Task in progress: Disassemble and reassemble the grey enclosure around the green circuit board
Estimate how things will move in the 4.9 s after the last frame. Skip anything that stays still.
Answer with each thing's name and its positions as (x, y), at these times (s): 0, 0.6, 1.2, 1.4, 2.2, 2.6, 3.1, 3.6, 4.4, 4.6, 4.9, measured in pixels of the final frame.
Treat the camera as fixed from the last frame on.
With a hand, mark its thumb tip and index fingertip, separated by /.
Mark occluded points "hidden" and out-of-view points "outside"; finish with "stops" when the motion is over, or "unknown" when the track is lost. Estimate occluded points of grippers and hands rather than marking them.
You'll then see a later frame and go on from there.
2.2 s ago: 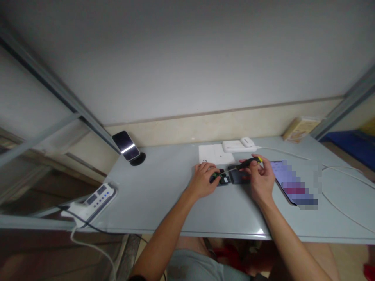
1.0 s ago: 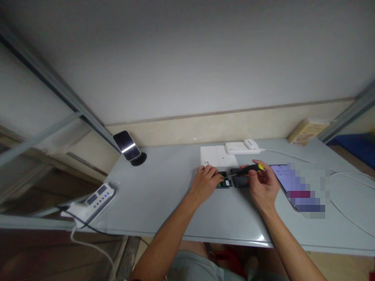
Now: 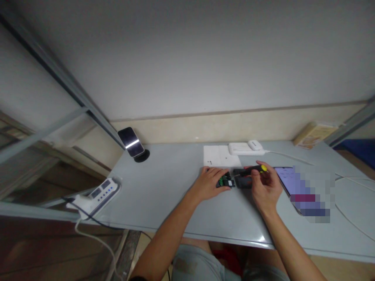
black and yellow screwdriver: (251, 170) (255, 170) (255, 169) (255, 169) (252, 170) (251, 170) (242, 166) (234, 155) (235, 163) (246, 159) (238, 162)
left hand: (230, 189)/(230, 171) (228, 183)/(227, 175) (225, 178)/(225, 176) (226, 178)/(226, 176) (231, 188)/(229, 173) (230, 188)/(229, 174) (230, 188)/(227, 178) stops
right hand: (251, 169)/(256, 162) (259, 166)/(262, 161) (260, 165)/(262, 160) (260, 166)/(262, 160) (252, 168)/(257, 162) (250, 169)/(255, 163) (239, 167)/(241, 158) (230, 153)/(234, 152) (242, 150)/(235, 156) (245, 149)/(241, 154) (246, 149)/(242, 154)

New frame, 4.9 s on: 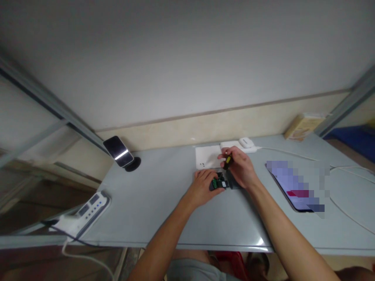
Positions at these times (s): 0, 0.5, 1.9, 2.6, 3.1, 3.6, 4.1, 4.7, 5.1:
black and yellow screwdriver: (227, 164) (229, 162) (227, 161) (230, 158) (229, 158) (230, 157) (231, 156) (227, 163) (224, 163)
right hand: (233, 150)/(230, 155) (233, 149)/(232, 154) (235, 151)/(229, 153) (238, 149)/(229, 152) (237, 147)/(229, 153) (235, 148)/(228, 152) (240, 146)/(229, 149) (233, 153)/(231, 154) (230, 155)/(227, 156)

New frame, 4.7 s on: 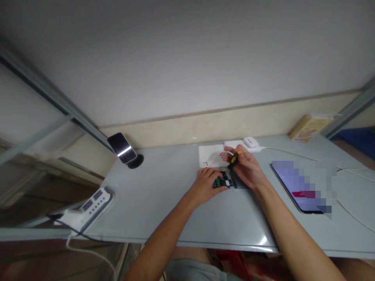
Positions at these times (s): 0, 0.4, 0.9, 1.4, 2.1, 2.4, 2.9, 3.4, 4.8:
black and yellow screwdriver: (233, 162) (230, 162) (232, 162) (239, 158) (236, 161) (240, 155) (235, 156) (241, 151) (238, 156)
left hand: (228, 188)/(223, 179) (228, 189)/(222, 179) (228, 189)/(222, 180) (231, 188)/(225, 179) (232, 187)/(228, 174) (231, 187)/(228, 172) (232, 188)/(228, 171) (217, 171)/(220, 164) (214, 168)/(214, 167)
right hand: (240, 152)/(236, 153) (236, 153)/(232, 155) (236, 155)/(236, 155) (240, 152)/(239, 152) (243, 149)/(242, 151) (250, 141)/(239, 150) (243, 144)/(234, 147) (249, 143)/(246, 144) (251, 144)/(244, 148)

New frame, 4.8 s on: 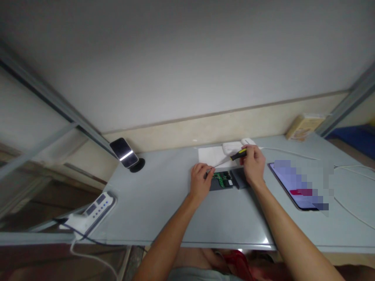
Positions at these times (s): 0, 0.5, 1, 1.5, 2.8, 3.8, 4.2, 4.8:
black and yellow screwdriver: (236, 156) (234, 157) (230, 157) (227, 158) (218, 156) (218, 160) (210, 161) (220, 156)
left hand: (213, 168)/(214, 168) (212, 169)/(214, 168) (201, 163)/(209, 167) (206, 165)/(210, 173) stops
right hand: (247, 145)/(241, 148) (244, 143)/(240, 148) (235, 147)/(232, 150) (229, 150)/(228, 152) (222, 146)/(214, 149) (216, 152)/(217, 154) (209, 153)/(208, 153) (217, 150)/(218, 149)

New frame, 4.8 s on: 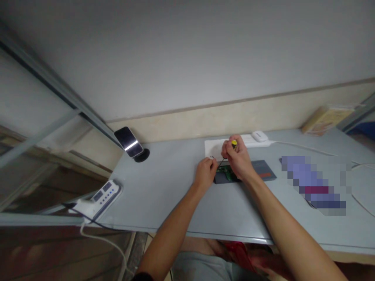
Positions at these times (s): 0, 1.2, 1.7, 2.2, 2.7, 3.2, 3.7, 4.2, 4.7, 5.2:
black and yellow screwdriver: (230, 149) (229, 153) (232, 151) (230, 150) (229, 150) (227, 155) (242, 150) (263, 173) (257, 178) (247, 180)
grey enclosure cover: (261, 171) (261, 171) (261, 171) (261, 171) (261, 171) (261, 171) (261, 171) (256, 175) (248, 175) (233, 172)
left hand: (215, 159)/(217, 167) (215, 159)/(217, 167) (215, 159)/(217, 167) (215, 159)/(217, 167) (215, 159)/(217, 167) (214, 158)/(218, 167) (216, 159)/(219, 167) (226, 187)/(228, 163) (227, 185)/(228, 164) (226, 188)/(225, 158)
right hand: (228, 142)/(229, 141) (229, 144)/(232, 148) (234, 141)/(233, 142) (235, 139)/(227, 142) (237, 139)/(228, 142) (233, 146)/(230, 147) (249, 142)/(249, 136) (265, 180)/(249, 166) (258, 180)/(245, 173) (240, 181)/(231, 174)

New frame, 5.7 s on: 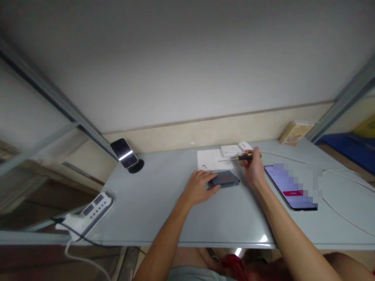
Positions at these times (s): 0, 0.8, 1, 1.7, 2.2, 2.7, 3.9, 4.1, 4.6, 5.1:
black and yellow screwdriver: (244, 158) (232, 162) (233, 163) (233, 163) (236, 161) (260, 164) (238, 155) (236, 151) (238, 156) (229, 161)
grey enclosure base with green circuit board: (221, 183) (216, 176) (216, 176) (216, 176) (216, 176) (220, 177) (221, 177) (221, 176) (223, 177) (220, 177)
grey enclosure cover: (224, 178) (216, 172) (216, 172) (216, 172) (216, 172) (220, 173) (220, 172) (221, 171) (224, 172) (220, 172)
left hand: (219, 185)/(219, 175) (204, 166)/(205, 161) (209, 165)/(210, 162) (210, 166)/(209, 167) (204, 162)/(206, 157) (220, 177)/(224, 169) (221, 176)/(227, 172) (221, 176)/(227, 172) (223, 177)/(229, 169) (200, 164)/(204, 163)
right hand: (255, 144)/(246, 153) (235, 154)/(233, 160) (235, 154)/(234, 161) (236, 154)/(234, 162) (240, 153)/(241, 156) (262, 154)/(265, 161) (228, 156)/(235, 156) (227, 148)/(234, 151) (248, 146)/(243, 155) (233, 153)/(230, 159)

